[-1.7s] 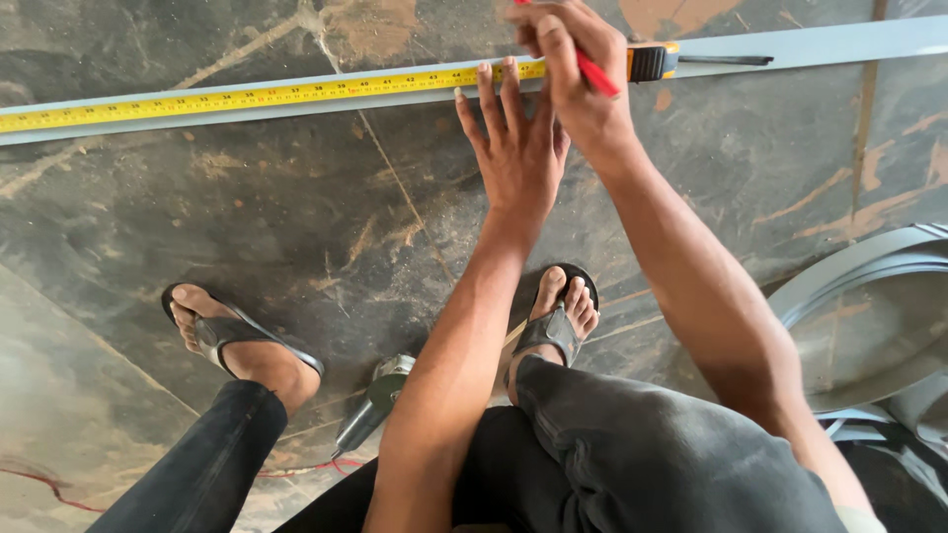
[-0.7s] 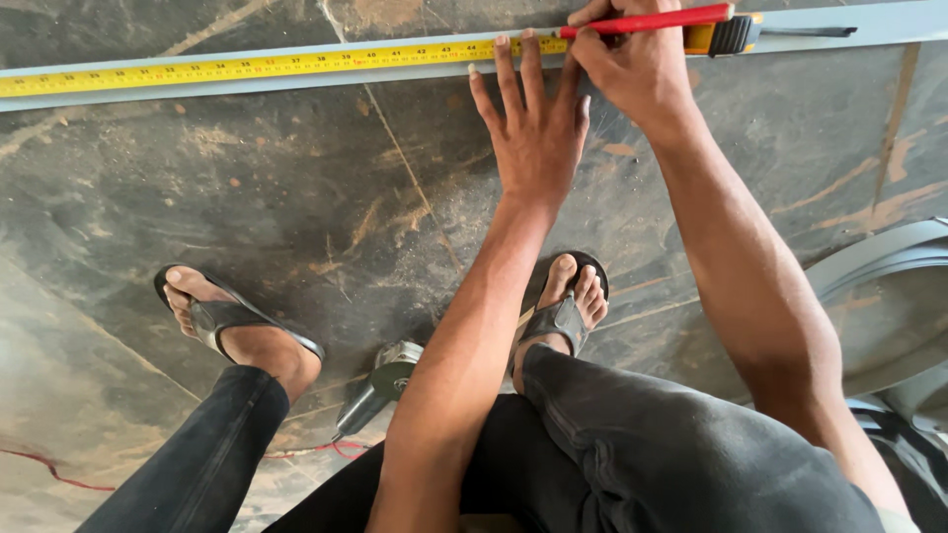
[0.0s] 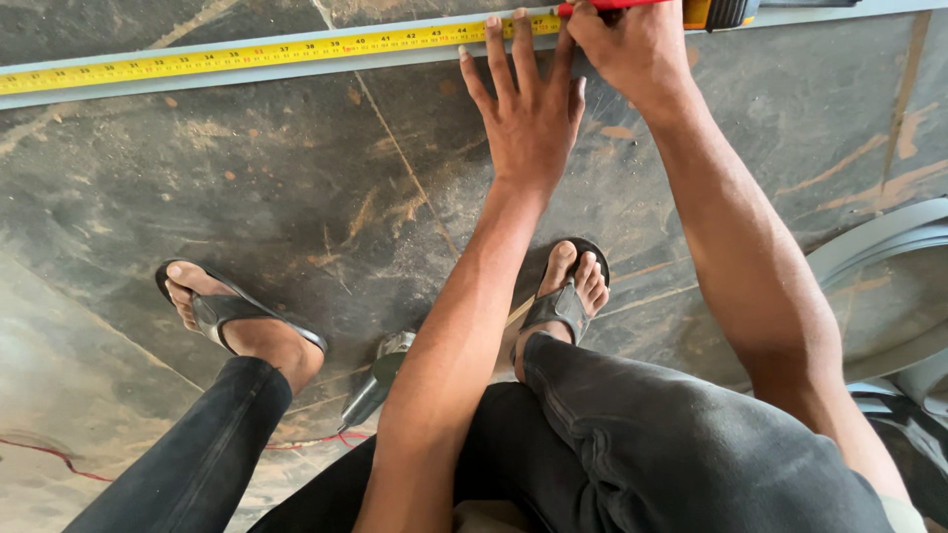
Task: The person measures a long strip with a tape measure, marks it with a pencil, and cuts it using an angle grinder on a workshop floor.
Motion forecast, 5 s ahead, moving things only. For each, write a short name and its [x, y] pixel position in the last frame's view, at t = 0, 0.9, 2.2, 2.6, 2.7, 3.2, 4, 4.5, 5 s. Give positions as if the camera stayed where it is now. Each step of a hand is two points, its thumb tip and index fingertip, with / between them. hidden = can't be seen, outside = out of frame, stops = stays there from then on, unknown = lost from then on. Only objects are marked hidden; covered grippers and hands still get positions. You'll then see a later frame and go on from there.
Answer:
yellow tape measure: [720, 13] [716, 21] [716, 21] [615, 17] [652, 11] outside [697, 39] [720, 41] [717, 43]
red pencil: [610, 4] [582, 14] [586, 15] [658, 43] [671, 37] outside [756, 28] [786, 23] [787, 26]
left hand: [575, 81]/[566, 20] [575, 82]/[566, 24] [576, 81]/[566, 22] [581, 73]/[575, 12] [585, 73]/[577, 8] [578, 68]/outside [220, 35]/[250, 24] [223, 31]/[250, 44] [218, 36]/[245, 47]
right hand: [582, 6]/outside [581, 10]/[584, 10] [584, 6]/[585, 8] outside [653, 8]/outside [638, 7]/outside [692, 41]/[724, 15] [717, 33]/[751, 6] [719, 37]/[754, 6]

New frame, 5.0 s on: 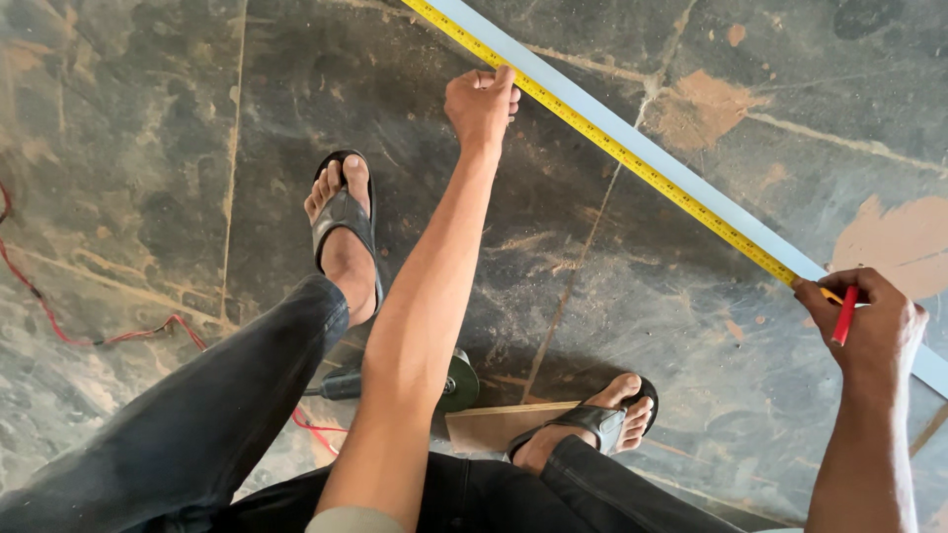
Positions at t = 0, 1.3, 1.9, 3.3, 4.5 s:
yellow tape measure: [829, 295] [832, 292] [829, 283] [793, 261] [788, 249]
red pencil: [846, 314] [844, 310] [838, 299] [794, 274] [788, 252]
left hand: [506, 64]/[510, 81] [497, 66]/[503, 84] [485, 67]/[489, 84] [500, 64]/[504, 82] [492, 55]/[491, 76]
right hand: [802, 294]/[828, 290] [801, 290]/[827, 287] [794, 277]/[820, 277] [766, 254]/[797, 264] [765, 239]/[800, 243]

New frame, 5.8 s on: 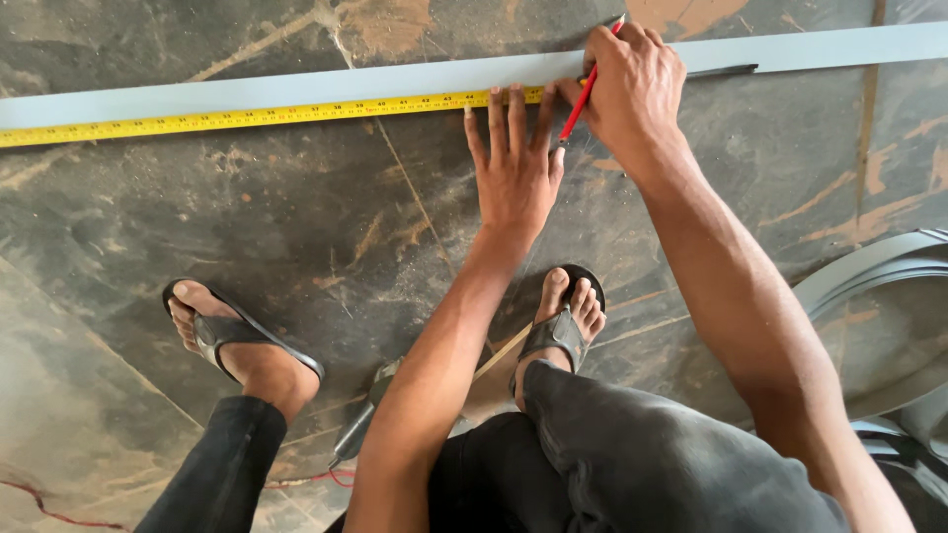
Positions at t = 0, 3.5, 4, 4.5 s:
yellow tape measure: [579, 86] [669, 102] [676, 95] [607, 102]
red pencil: [584, 89] hidden hidden [617, 129]
left hand: [560, 152]/[549, 87] [555, 156]/[533, 106] [554, 154]/[533, 97] [553, 161]/[534, 96]

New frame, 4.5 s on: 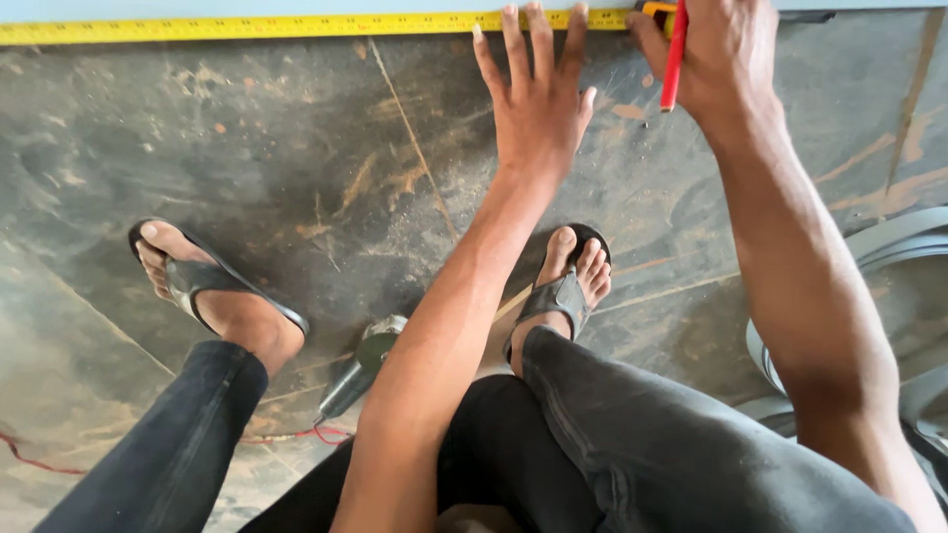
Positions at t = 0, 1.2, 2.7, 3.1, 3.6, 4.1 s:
yellow tape measure: [661, 16] [722, 127] [746, 102] stops
red pencil: [675, 53] [726, 171] [685, 138] [591, 124] [574, 103] [573, 99]
wooden board: [505, 318] [505, 318] outside outside outside outside
left hand: [589, 91]/[575, 5] [517, 155]/[521, 133] outside outside outside outside
right hand: [645, 29]/outside [707, 147]/[748, 128] [672, 94]/[682, 70] [551, 104]/[609, 38] [523, 100]/[599, 25] [522, 99]/[597, 25]

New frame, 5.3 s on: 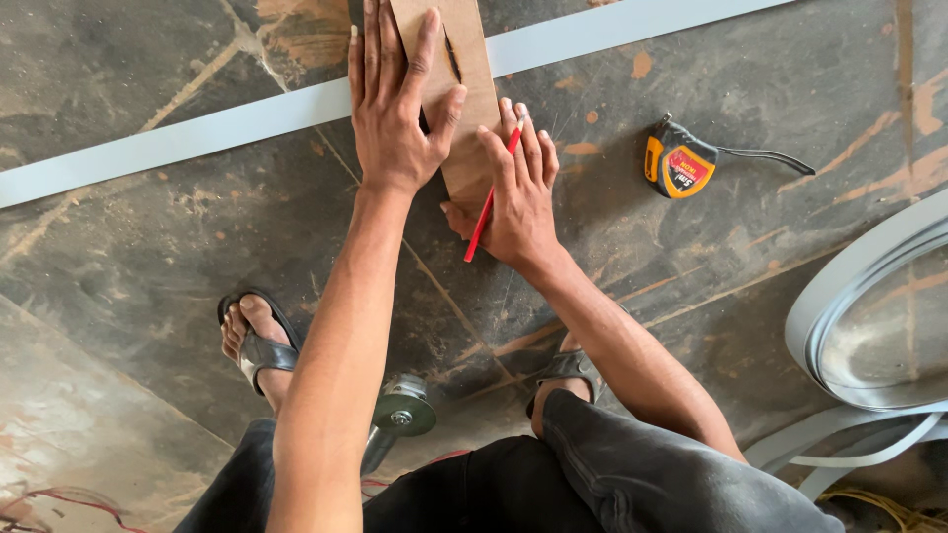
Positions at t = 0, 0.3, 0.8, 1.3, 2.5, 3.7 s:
red pencil: [492, 192] [537, 182] [541, 100] [560, 75] [555, 98] [486, 163]
wooden board: [456, 86] [460, 89] [466, 105] [474, 120] [477, 115] [467, 89]
left hand: [462, 85]/[429, 16] [463, 86]/[430, 16] [457, 82]/[428, 14] [468, 86]/[437, 21] [463, 87]/[434, 23] [421, 67]/[386, 15]
right hand: [449, 202]/[487, 129] [514, 161]/[522, 106] [516, 73]/[513, 58] [522, 58]/[516, 47] [516, 75]/[511, 65] [453, 177]/[487, 97]

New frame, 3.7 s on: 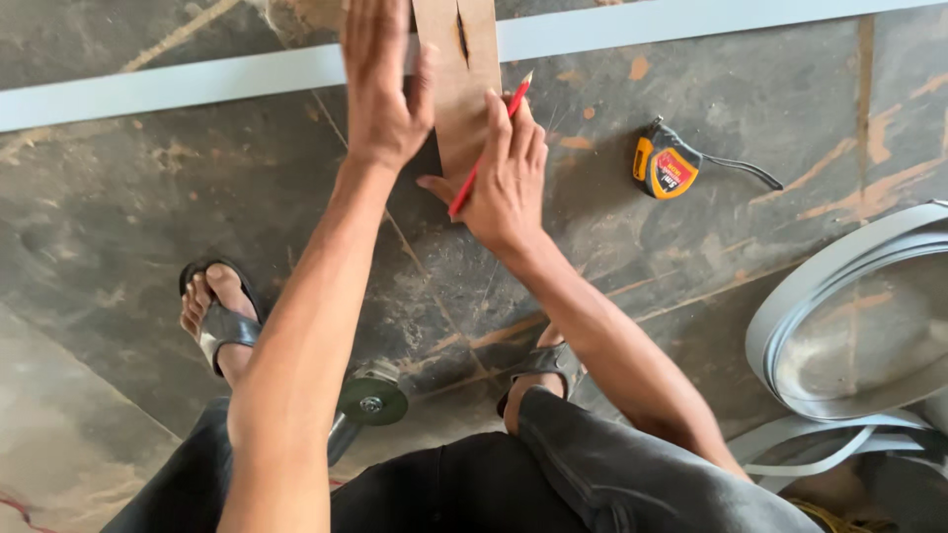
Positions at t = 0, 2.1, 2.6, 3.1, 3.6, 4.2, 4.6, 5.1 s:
red pencil: [489, 148] [442, 242] [442, 242] hidden hidden hidden hidden hidden
long pale blue strip: [329, 67] hidden outside [334, 37] [350, 49] [357, 33] stops
wooden board: [462, 74] [427, 85] stops
angle grinder: [360, 409] [285, 434] [342, 391] [373, 322] [413, 259] [395, 242] [408, 251] [404, 237]
right hand: [451, 160]/[500, 79] [280, 426]/[330, 398] [349, 361]/[396, 349] [388, 313]/[417, 277] [430, 276]/[446, 232] [406, 251]/[432, 230] [417, 256]/[440, 238] [439, 245]/[444, 214]

